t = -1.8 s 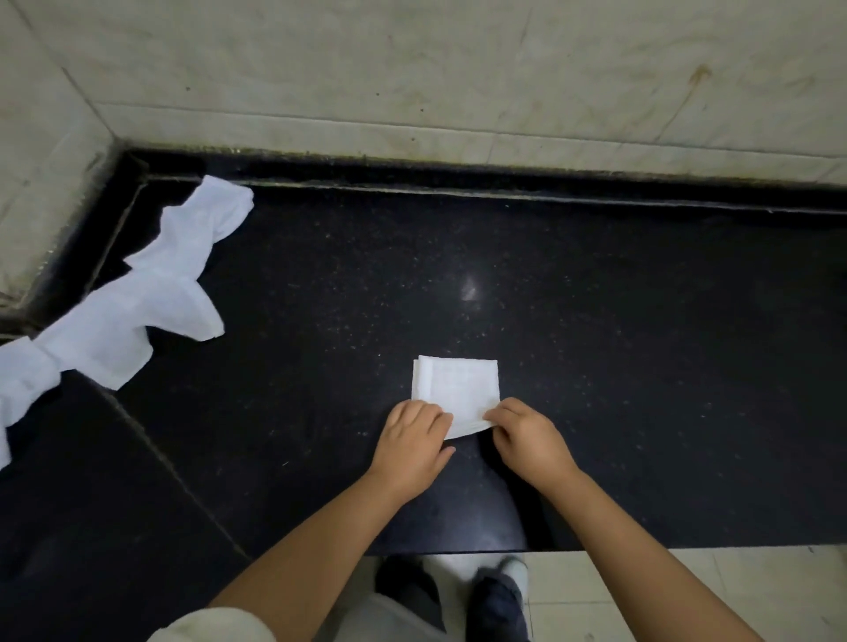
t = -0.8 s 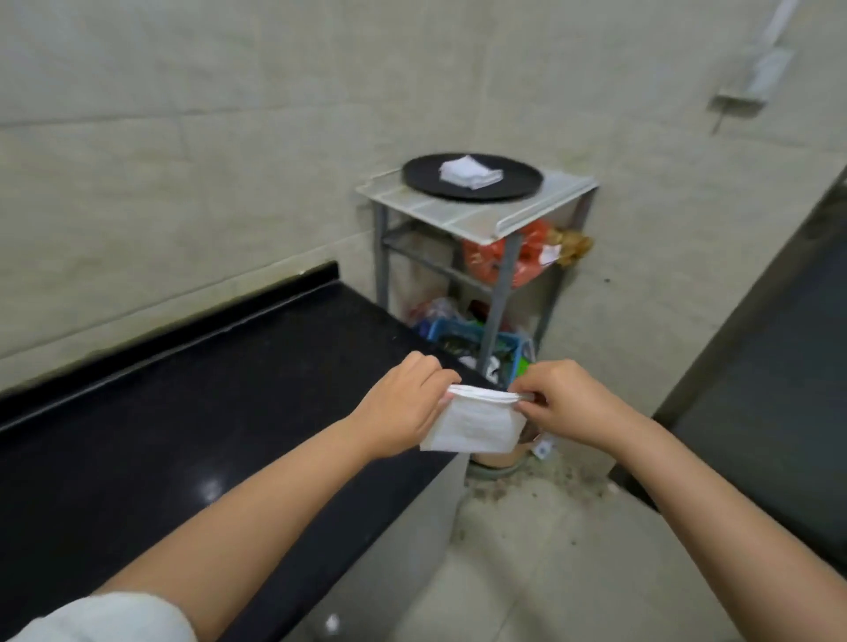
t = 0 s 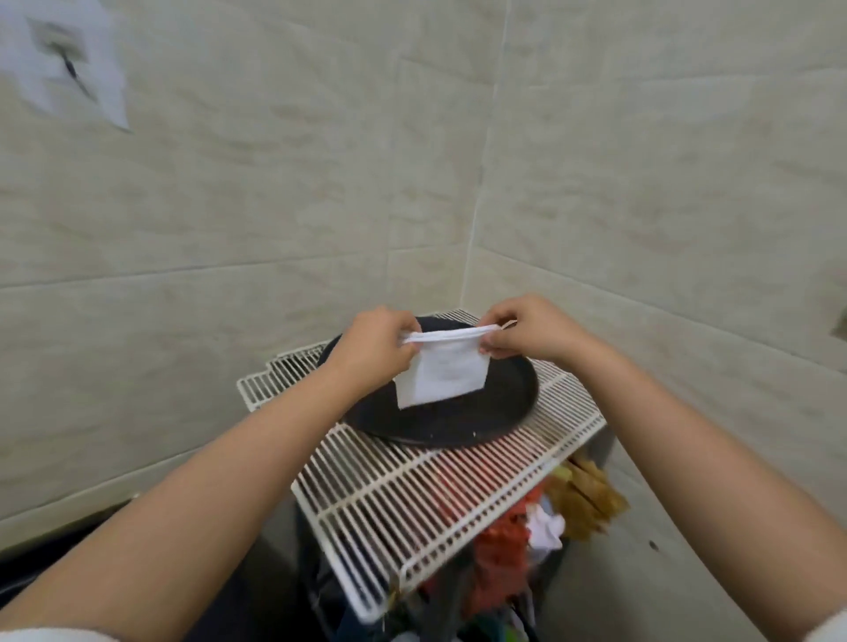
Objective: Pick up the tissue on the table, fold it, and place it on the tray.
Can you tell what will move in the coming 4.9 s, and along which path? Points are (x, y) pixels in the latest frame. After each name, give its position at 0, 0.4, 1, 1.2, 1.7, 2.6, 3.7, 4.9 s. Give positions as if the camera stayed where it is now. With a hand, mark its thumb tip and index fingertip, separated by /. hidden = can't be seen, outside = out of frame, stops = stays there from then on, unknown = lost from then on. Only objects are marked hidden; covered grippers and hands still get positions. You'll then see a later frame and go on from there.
white tissue: (443, 365) (438, 338) (445, 346) (463, 335) hidden hidden hidden hidden
left hand: (412, 336)/(416, 330) (411, 354)/(415, 340) (426, 372)/(416, 355) (372, 398)/(352, 379) unknown
right hand: (487, 343)/(474, 339) (458, 337)/(446, 338) (459, 364)/(442, 354) (415, 365)/(401, 355) unknown

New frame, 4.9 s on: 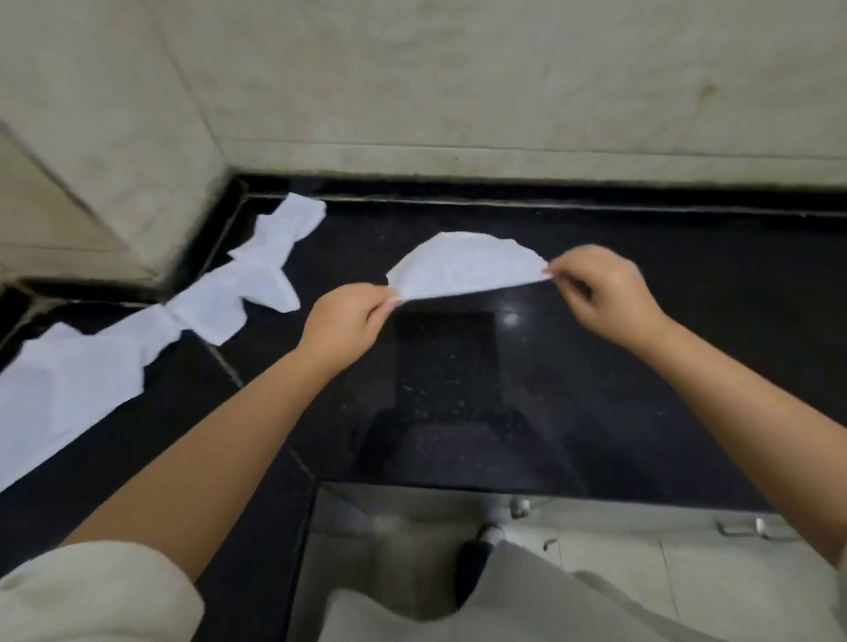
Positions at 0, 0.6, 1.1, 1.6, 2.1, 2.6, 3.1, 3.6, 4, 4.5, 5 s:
white tissue: (466, 265) (497, 366) (491, 362) (497, 318) (498, 357) (507, 359) (468, 330) (458, 341) (459, 349) (508, 358) outside
left hand: (397, 298)/(396, 301) (430, 344)/(427, 345) (428, 323)/(426, 317) (427, 292)/(430, 288) (430, 397)/(420, 398) (463, 354)/(444, 319) (428, 334)/(406, 307) (370, 361)/(353, 338) (429, 390)/(434, 383) (488, 389)/(481, 390) outside
right hand: (556, 276)/(545, 279) (569, 343)/(560, 349) (560, 333)/(553, 335) (578, 304)/(569, 296) (568, 417)/(566, 410) (572, 384)/(582, 397) (485, 329)/(494, 334) (426, 368)/(430, 366) (502, 427)/(479, 400) (546, 381)/(531, 374) outside

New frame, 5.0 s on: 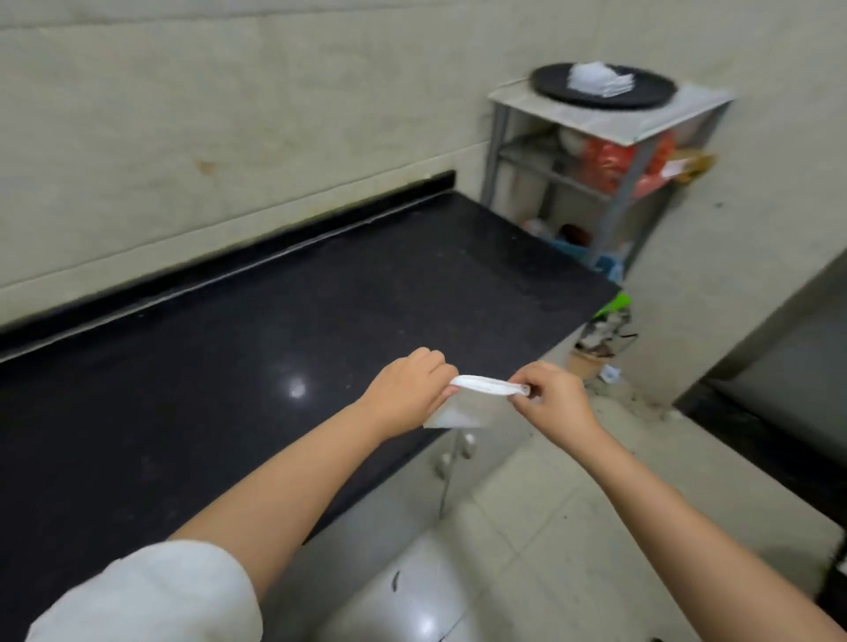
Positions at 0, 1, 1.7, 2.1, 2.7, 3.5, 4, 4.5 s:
white tissue: (474, 400) (694, 68) (629, 46) (631, 51) (660, 36) hidden hidden hidden
left hand: (448, 386)/(431, 392) (665, 60)/(662, 63) (603, 67)/(595, 65) (613, 80)/(602, 78) (591, 62)/(573, 60) (593, 506)/(541, 561) unknown
right hand: (517, 400)/(510, 395) (718, 54)/(709, 54) (625, 62)/(616, 65) (629, 76)/(619, 80) (622, 32)/(605, 27) (569, 402)/(491, 387) outside outside

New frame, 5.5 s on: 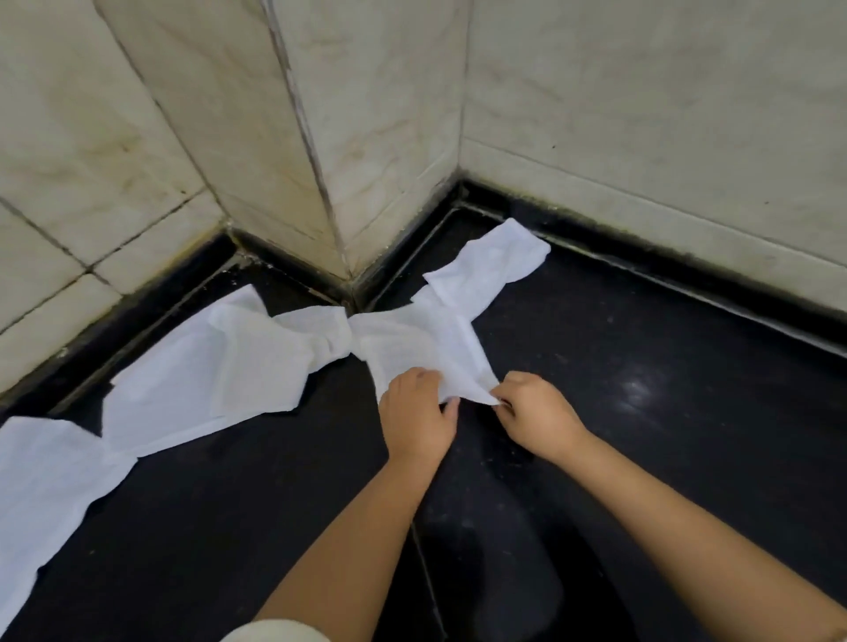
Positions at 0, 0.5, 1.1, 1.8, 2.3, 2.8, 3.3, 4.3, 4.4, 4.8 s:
white tissue: (421, 347) (556, 474) outside outside outside outside (817, 560) (726, 634) (728, 638) (698, 611)
left hand: (453, 393)/(436, 378) (579, 523)/(582, 503) outside (658, 586)/(647, 620) (644, 525)/(634, 517) (640, 530)/(646, 523) (705, 497)/(700, 481) (654, 579)/(649, 511) (660, 580)/(648, 511) (616, 549)/(589, 477)
right hand: (502, 400)/(501, 409) (689, 563)/(677, 566) outside outside outside outside outside outside outside (742, 630)/outside

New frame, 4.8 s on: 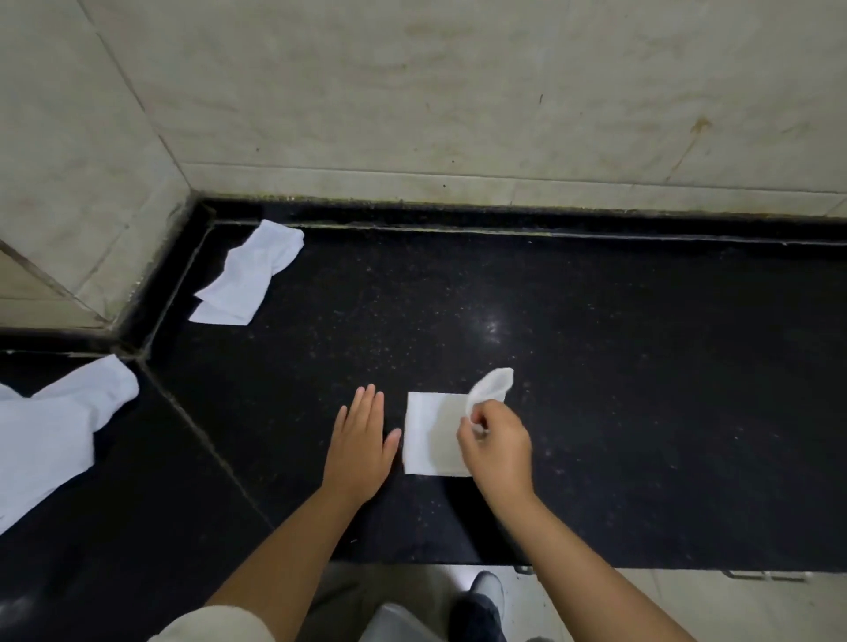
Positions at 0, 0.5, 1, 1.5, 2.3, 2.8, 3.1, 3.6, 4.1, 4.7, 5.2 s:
white tissue: (447, 426) (441, 425) (439, 432) (439, 428) outside outside outside outside outside outside outside
left hand: (398, 421)/(375, 386) (342, 460)/(333, 420) (389, 463)/(389, 432) (429, 469)/(428, 431) (797, 592)/(758, 584) outside outside outside outside outside outside
right hand: (472, 421)/(478, 434) (434, 491)/(422, 477) (481, 500)/(461, 467) (479, 486)/(473, 478) (841, 629)/(829, 560) outside outside outside outside outside outside

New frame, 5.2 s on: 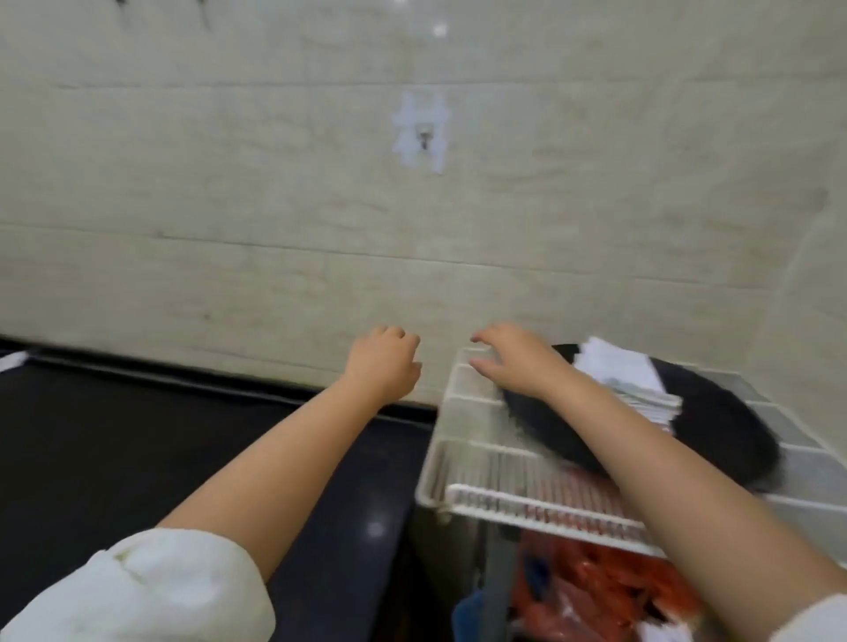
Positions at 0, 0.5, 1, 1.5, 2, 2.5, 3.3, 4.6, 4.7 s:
left hand: (420, 354)/(412, 335) outside outside outside outside outside outside outside outside
right hand: (469, 356)/(471, 335) outside outside outside outside outside outside outside outside

